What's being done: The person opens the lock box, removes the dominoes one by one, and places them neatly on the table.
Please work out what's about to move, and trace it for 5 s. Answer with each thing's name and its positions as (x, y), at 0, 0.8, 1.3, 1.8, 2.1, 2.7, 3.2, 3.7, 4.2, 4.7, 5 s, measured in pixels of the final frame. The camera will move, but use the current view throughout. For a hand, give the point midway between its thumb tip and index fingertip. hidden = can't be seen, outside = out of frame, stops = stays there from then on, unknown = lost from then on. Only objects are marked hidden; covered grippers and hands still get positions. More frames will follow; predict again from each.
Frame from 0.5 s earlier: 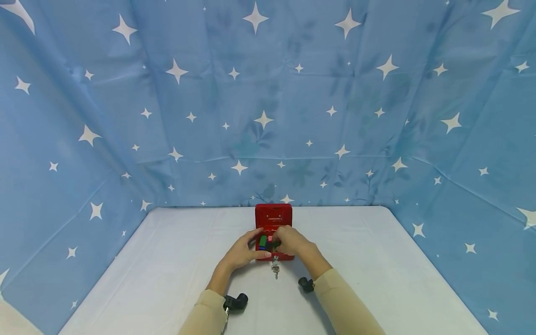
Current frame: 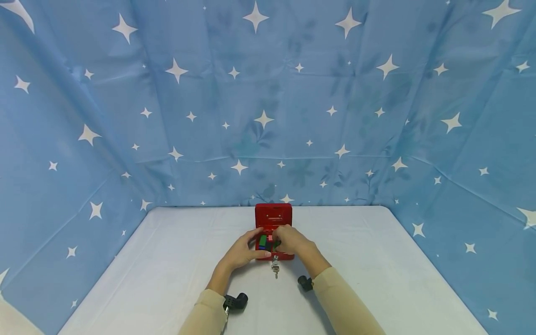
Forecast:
green domino: (276, 245) (277, 243) (277, 241) (277, 238) (275, 239) (276, 239) (279, 239) (281, 238) (283, 238) (286, 237) (288, 237)
right hand: (278, 249) (280, 249) (278, 248) (277, 245) (276, 241) (277, 242) (281, 239) (284, 238) (285, 238) (288, 238) (290, 238)

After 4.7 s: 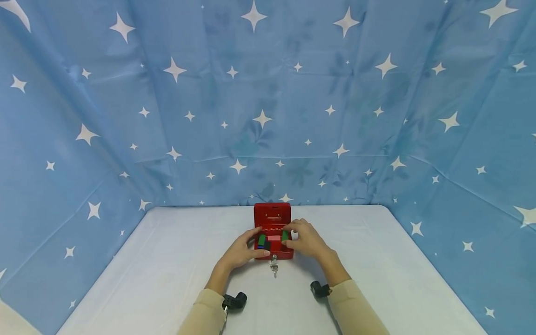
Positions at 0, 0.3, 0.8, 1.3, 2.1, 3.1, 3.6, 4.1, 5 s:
green domino: (285, 236) (287, 236) (290, 235) (294, 236) (301, 238) (305, 240) (306, 241) stops
right hand: (287, 238) (289, 237) (292, 236) (295, 237) (303, 240) (307, 243) (309, 244) stops

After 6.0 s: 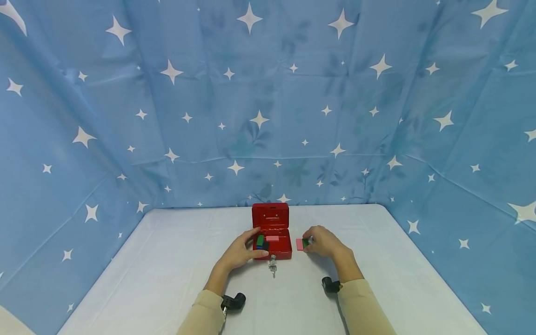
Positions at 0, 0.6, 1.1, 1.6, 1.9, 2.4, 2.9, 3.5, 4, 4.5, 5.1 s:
right hand: (308, 246) (307, 245) (299, 236) (291, 236) (287, 235) (282, 237) (279, 239) (277, 241) stops

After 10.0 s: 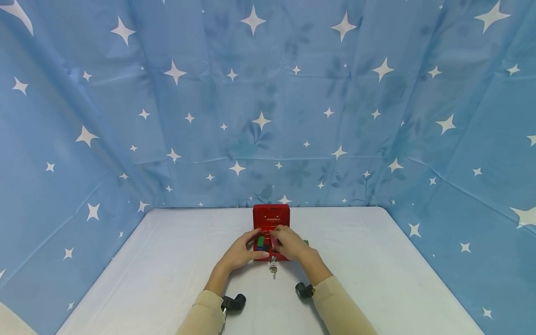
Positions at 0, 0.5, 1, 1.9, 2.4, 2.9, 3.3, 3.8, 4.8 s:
pink domino: (274, 242) (274, 240) (277, 238) (281, 237) (283, 236) (287, 233) (289, 234) stops
right hand: (274, 242) (275, 241) (277, 237) (282, 237) (285, 236) (289, 234) (290, 234) stops

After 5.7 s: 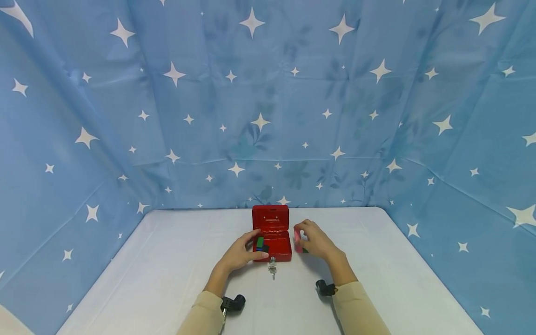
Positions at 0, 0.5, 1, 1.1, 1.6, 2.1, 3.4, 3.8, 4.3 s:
pink domino: (297, 236) (300, 237) (302, 238) (302, 239) (305, 243) (307, 244) (310, 245) stops
right hand: (299, 236) (302, 238) (304, 240) (305, 241) (308, 245) (310, 247) stops

